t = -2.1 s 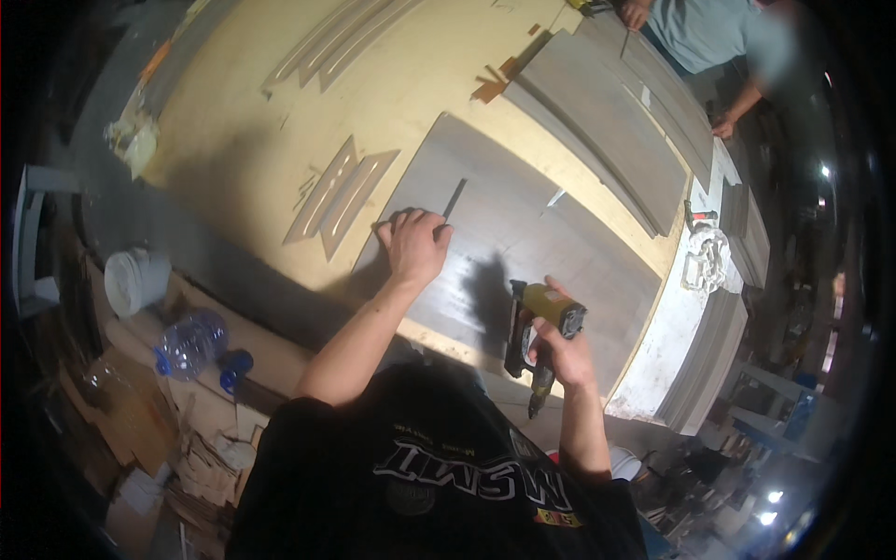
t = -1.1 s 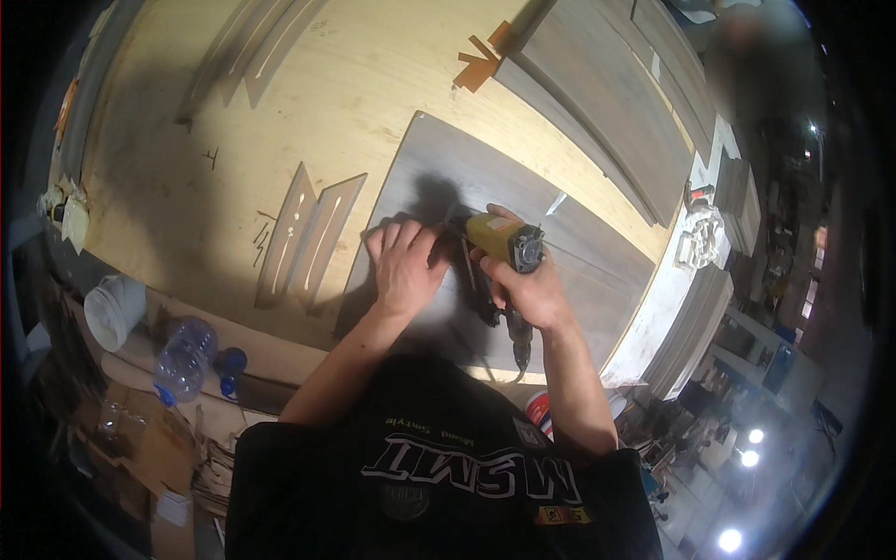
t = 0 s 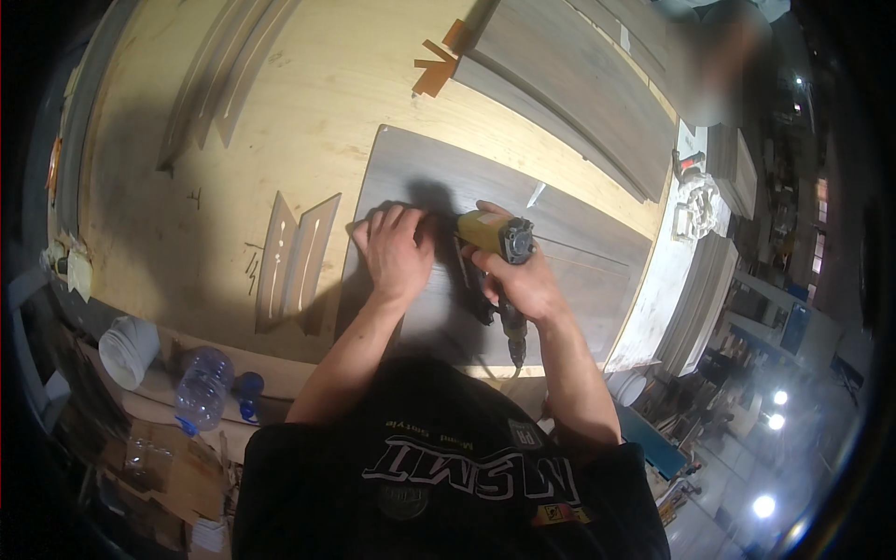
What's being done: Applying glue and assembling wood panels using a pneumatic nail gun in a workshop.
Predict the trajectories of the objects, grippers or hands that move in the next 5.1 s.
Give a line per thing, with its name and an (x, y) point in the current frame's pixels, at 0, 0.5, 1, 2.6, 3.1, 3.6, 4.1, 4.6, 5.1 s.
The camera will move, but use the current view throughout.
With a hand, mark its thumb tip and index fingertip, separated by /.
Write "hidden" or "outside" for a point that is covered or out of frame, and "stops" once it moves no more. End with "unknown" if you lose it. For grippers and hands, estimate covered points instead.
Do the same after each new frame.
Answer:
yellow pneumatic nail gun: (491, 252) (491, 249) (549, 339) (648, 299) (642, 304) (640, 331) (628, 340) (627, 336) (634, 338)
left hand: (428, 225)/(423, 214) (428, 221)/(423, 213) (429, 215)/(427, 208) (584, 256)/(580, 253) (583, 253)/(579, 250) (577, 255)/(575, 247) (546, 248)/(540, 237) (541, 243)/(536, 233) (536, 244)/(533, 231)
right hand: (479, 259)/(481, 208) (474, 256)/(480, 208) (538, 348)/(549, 299) (646, 303)/(645, 276) (642, 308)/(640, 282) (638, 336)/(641, 307) (626, 343)/(630, 315) (627, 339)/(628, 313) (634, 339)/(638, 313)

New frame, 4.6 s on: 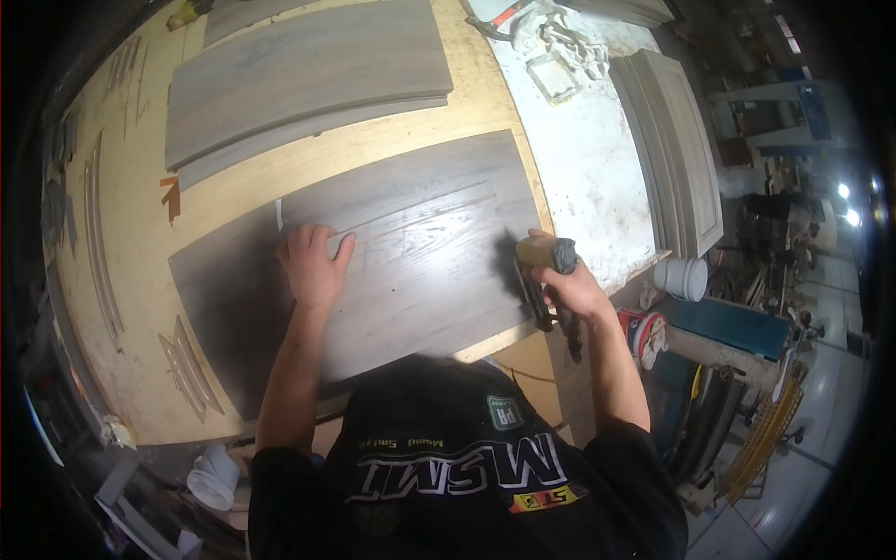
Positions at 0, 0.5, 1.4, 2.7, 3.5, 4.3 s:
yellow pneumatic nail gun: (542, 267) (542, 269) (368, 255) (423, 379) (268, 376) (248, 370)
left hand: (348, 239)/(332, 235) (343, 244)/(329, 236) (323, 258)/(307, 248) (378, 368)/(368, 323) (270, 360)/(264, 357) (268, 358)/(261, 355)
right hand: (534, 274)/(532, 236) (532, 272)/(534, 230) (362, 268)/(366, 222) (413, 402)/(412, 350) (272, 393)/(261, 343) (254, 378)/(245, 332)

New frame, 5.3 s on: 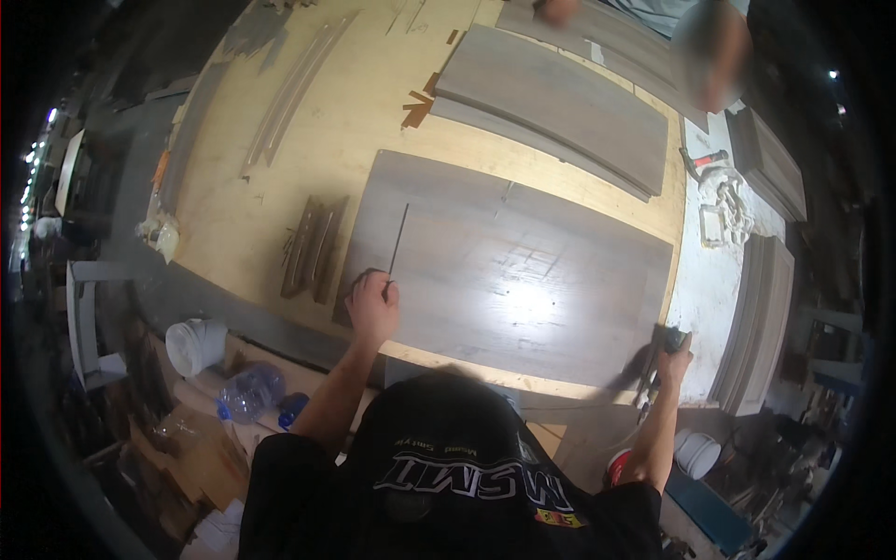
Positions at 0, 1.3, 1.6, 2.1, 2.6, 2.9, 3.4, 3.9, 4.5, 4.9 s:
grey wooden cabinet door panel: (515, 297) (531, 325) (533, 324) (494, 296) (455, 254) (605, 169) (603, 259) (656, 261) (671, 257) (644, 268)
red-handled claw hammer: (699, 162) (699, 162) (699, 162) (699, 162) (699, 162) (699, 162) (699, 162) (699, 162) (705, 158) (693, 138)
left hand: (394, 287)/(388, 280) (366, 310)/(367, 293) (359, 310)/(365, 293) (383, 281)/(365, 265) (371, 256)/(373, 233) (558, 118)/(523, 52) (635, 272)/(626, 250) (634, 261)/(651, 241) (632, 280)/(646, 263) (629, 285)/(642, 270)
right hand: (666, 346)/(690, 333) (689, 385)/(683, 371) (688, 387)/(681, 373) (666, 380)/(649, 368) (551, 359)/(556, 346) (480, 367)/(490, 340) (638, 346)/(640, 332) (679, 271)/(687, 266) (687, 167)/(683, 159) (683, 143)/(681, 140)

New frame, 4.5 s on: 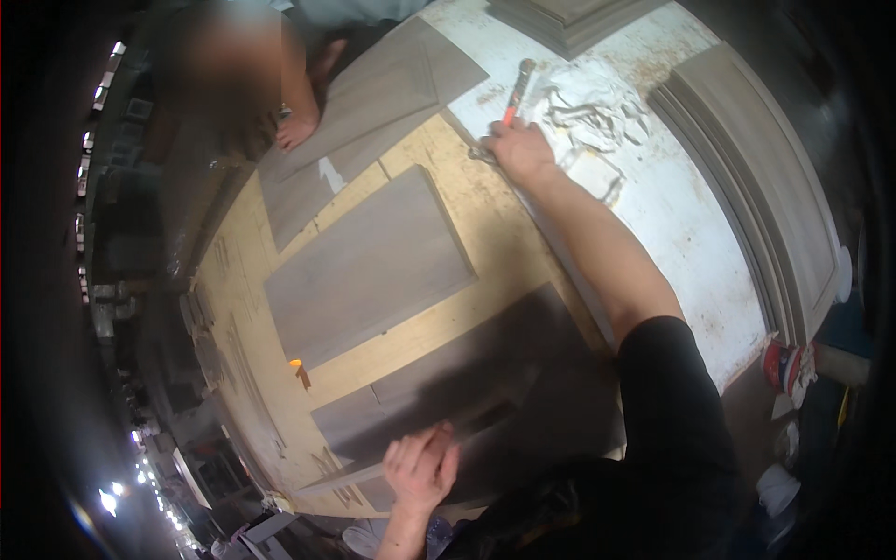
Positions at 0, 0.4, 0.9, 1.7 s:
grey wooden cabinet door panel: (427, 445) (422, 458) (422, 465) (441, 461)
red-handled claw hammer: (508, 118) (455, 146) (619, 312) (595, 384)
left hand: (456, 444)/(446, 430) (460, 445)/(456, 432) (467, 430)/(461, 412) (469, 410)/(476, 393)
right hand: (504, 154)/(495, 149) (455, 164)/(454, 158) (616, 262)/(599, 274) (572, 368)/(565, 380)

